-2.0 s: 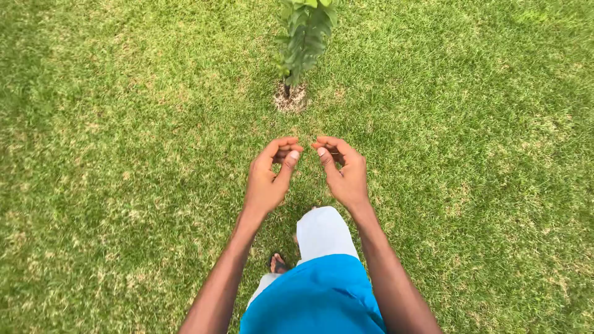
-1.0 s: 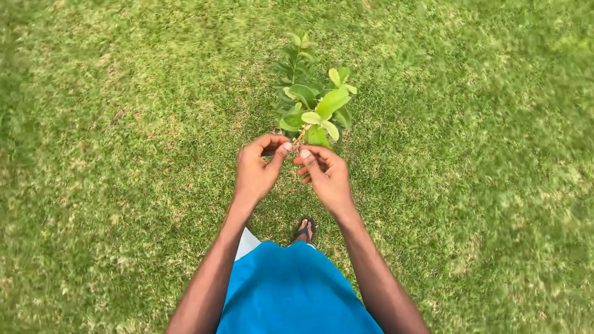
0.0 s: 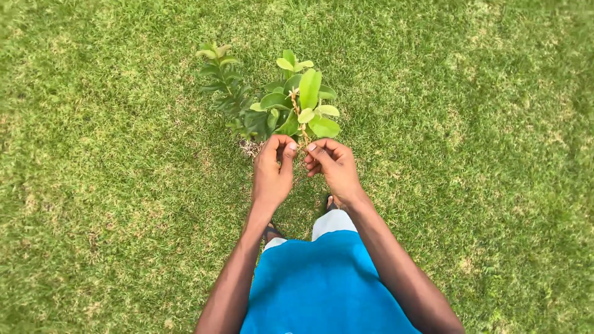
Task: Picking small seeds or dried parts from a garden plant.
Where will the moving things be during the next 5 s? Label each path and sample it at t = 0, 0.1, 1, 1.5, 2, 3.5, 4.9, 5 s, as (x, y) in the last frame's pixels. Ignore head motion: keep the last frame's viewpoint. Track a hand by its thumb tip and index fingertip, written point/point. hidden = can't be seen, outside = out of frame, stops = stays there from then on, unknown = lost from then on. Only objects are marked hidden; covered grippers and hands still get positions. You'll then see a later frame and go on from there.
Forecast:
dried tan seed stalk: (300, 119) (298, 121) (303, 117) (307, 115) (305, 119) (316, 122) stops
left hand: (291, 144)/(290, 145) (285, 143)/(285, 144) (304, 149)/(304, 147) (308, 150)/(305, 145) (307, 150)/(303, 148) (304, 155)/(307, 153) (306, 166)/(304, 165) (309, 169)/(306, 168)
right hand: (312, 147)/(306, 150) (312, 148)/(308, 152) (313, 147)/(308, 152) (314, 148)/(307, 151) (312, 151)/(306, 154) (323, 169)/(315, 158) (323, 169)/(319, 170) (322, 170)/(318, 165)

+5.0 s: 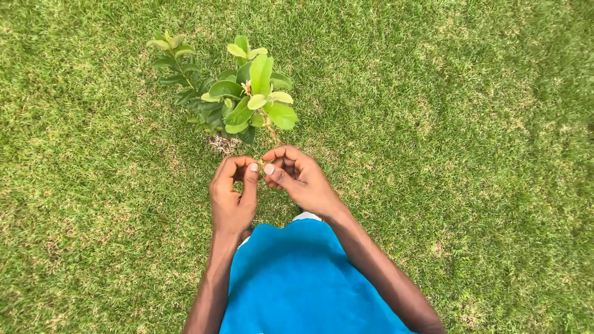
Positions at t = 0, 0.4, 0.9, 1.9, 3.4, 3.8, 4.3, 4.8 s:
small dried sprig: (261, 164) (251, 163) (250, 179) (268, 159) (274, 169) (254, 164) (273, 172) (282, 171)
left hand: (255, 167)/(253, 166) (246, 166)/(250, 164) (245, 181)/(249, 179) (266, 167)/(273, 165) (258, 171)/(260, 172) (247, 171)/(249, 169) (264, 176)/(271, 176) (275, 178)/(277, 173)
right hand: (269, 168)/(266, 163) (285, 159)/(280, 139) (271, 184)/(271, 156) (336, 157)/(326, 156) (293, 176)/(292, 175) (295, 172)/(293, 169) (335, 172)/(323, 164) (292, 167)/(283, 153)

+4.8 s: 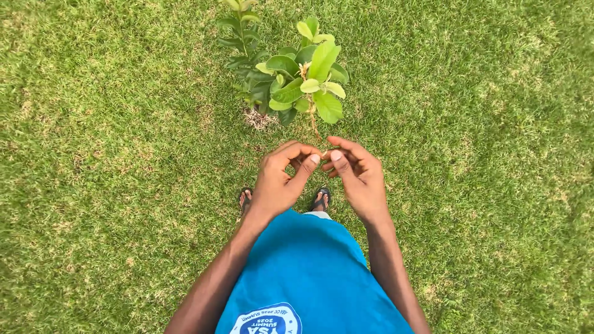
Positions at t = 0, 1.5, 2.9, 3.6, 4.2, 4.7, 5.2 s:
dried tan seed stalk: (309, 97) (299, 112) (298, 119) (283, 75) (308, 71) (298, 59) (300, 63)
left hand: (316, 158)/(318, 155) (299, 126)/(300, 129) (298, 144)/(298, 147) (287, 102)/(286, 105) (309, 100)/(307, 103) (303, 92)/(297, 95) (295, 93)/(291, 95)
right hand: (333, 155)/(329, 139) (307, 124)/(309, 113) (329, 113)/(330, 113) (328, 122)/(327, 122) (330, 126)/(328, 124) (328, 127)/(326, 125) (324, 129)/(322, 127)

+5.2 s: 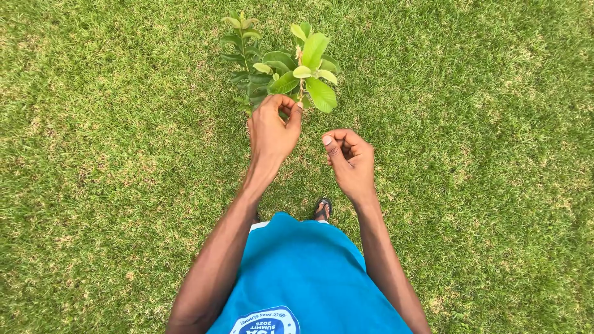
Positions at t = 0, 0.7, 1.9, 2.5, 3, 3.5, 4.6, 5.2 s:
dried tan seed stalk: (301, 79) (305, 96) stops
tiny dried seed piece: hidden hidden (316, 161) (319, 159) (315, 168) (302, 163) (312, 168) (313, 169)
left hand: (296, 107)/(292, 109) (301, 130)/(299, 129) (307, 161)/(310, 151) (316, 159)/(315, 155) (311, 170)/(310, 166) (298, 168)/(298, 165) (307, 167)/(309, 165) (307, 169)/(310, 166)
right hand: (325, 140)/(323, 139) (334, 135)/(332, 133) (322, 164)/(313, 158) (333, 159)/(327, 140) (320, 169)/(318, 168) (310, 169)/(307, 159) (338, 154)/(325, 154) (346, 148)/(330, 149)

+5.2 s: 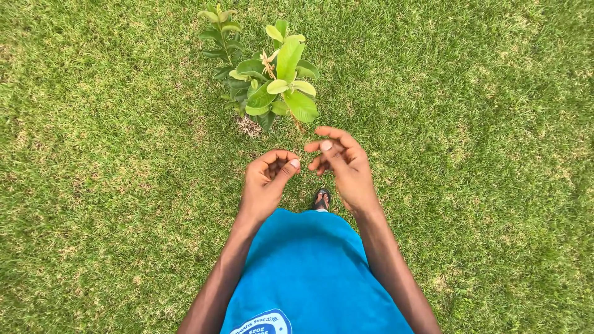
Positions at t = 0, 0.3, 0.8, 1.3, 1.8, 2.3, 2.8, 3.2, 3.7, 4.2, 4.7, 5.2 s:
left hand: (295, 164)/(297, 160) (298, 163)/(302, 160) (301, 164)/(302, 162) (303, 163)/(301, 157) (301, 167)/(299, 160) (300, 170)/(297, 168) (295, 160)/(298, 162) (292, 157)/(300, 157) (285, 155)/(296, 150) (281, 142)/(287, 134) (235, 107)/(232, 78) (238, 81)/(233, 65)
right hand: (332, 140)/(316, 142) (313, 161)/(310, 151) (309, 166)/(308, 158) (311, 166)/(311, 160) (309, 171)/(309, 161) (307, 173)/(308, 164) (307, 171)/(308, 166) (326, 169)/(317, 160) (329, 155)/(325, 147) (309, 155)/(305, 156) (288, 93)/(287, 74) (261, 62)/(254, 42)

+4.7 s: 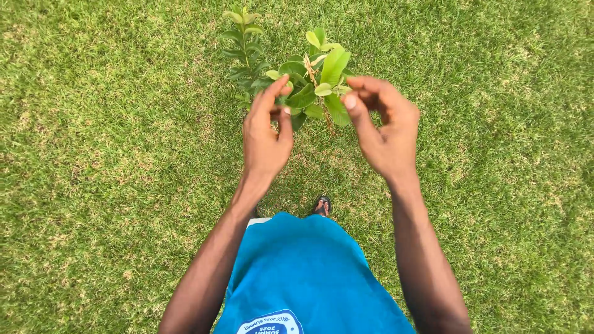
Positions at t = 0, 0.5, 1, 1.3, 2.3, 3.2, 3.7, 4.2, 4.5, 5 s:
dried tan seed stalk: (319, 94) (319, 94) (294, 74) (291, 72) (292, 73) (299, 77) (298, 75) (281, 80) (298, 58) (299, 64)
left hand: (287, 110)/(288, 82) (288, 86)/(285, 71) (294, 80)/(289, 66) (290, 73)/(289, 65) (292, 76)/(292, 73) (299, 80)/(300, 75) (299, 77)/(299, 72) (280, 73)/(281, 70) (294, 38)/(295, 36) (298, 43)/(296, 49)
right hand: (347, 99)/(348, 81) (306, 72)/(302, 53) (296, 65)/(294, 57) (295, 65)/(290, 50) (305, 38)/(310, 33) (307, 55)/(309, 48) (308, 46)/(306, 41) (356, 8)/(357, 6) (326, 47)/(327, 41) (331, 65)/(332, 62)

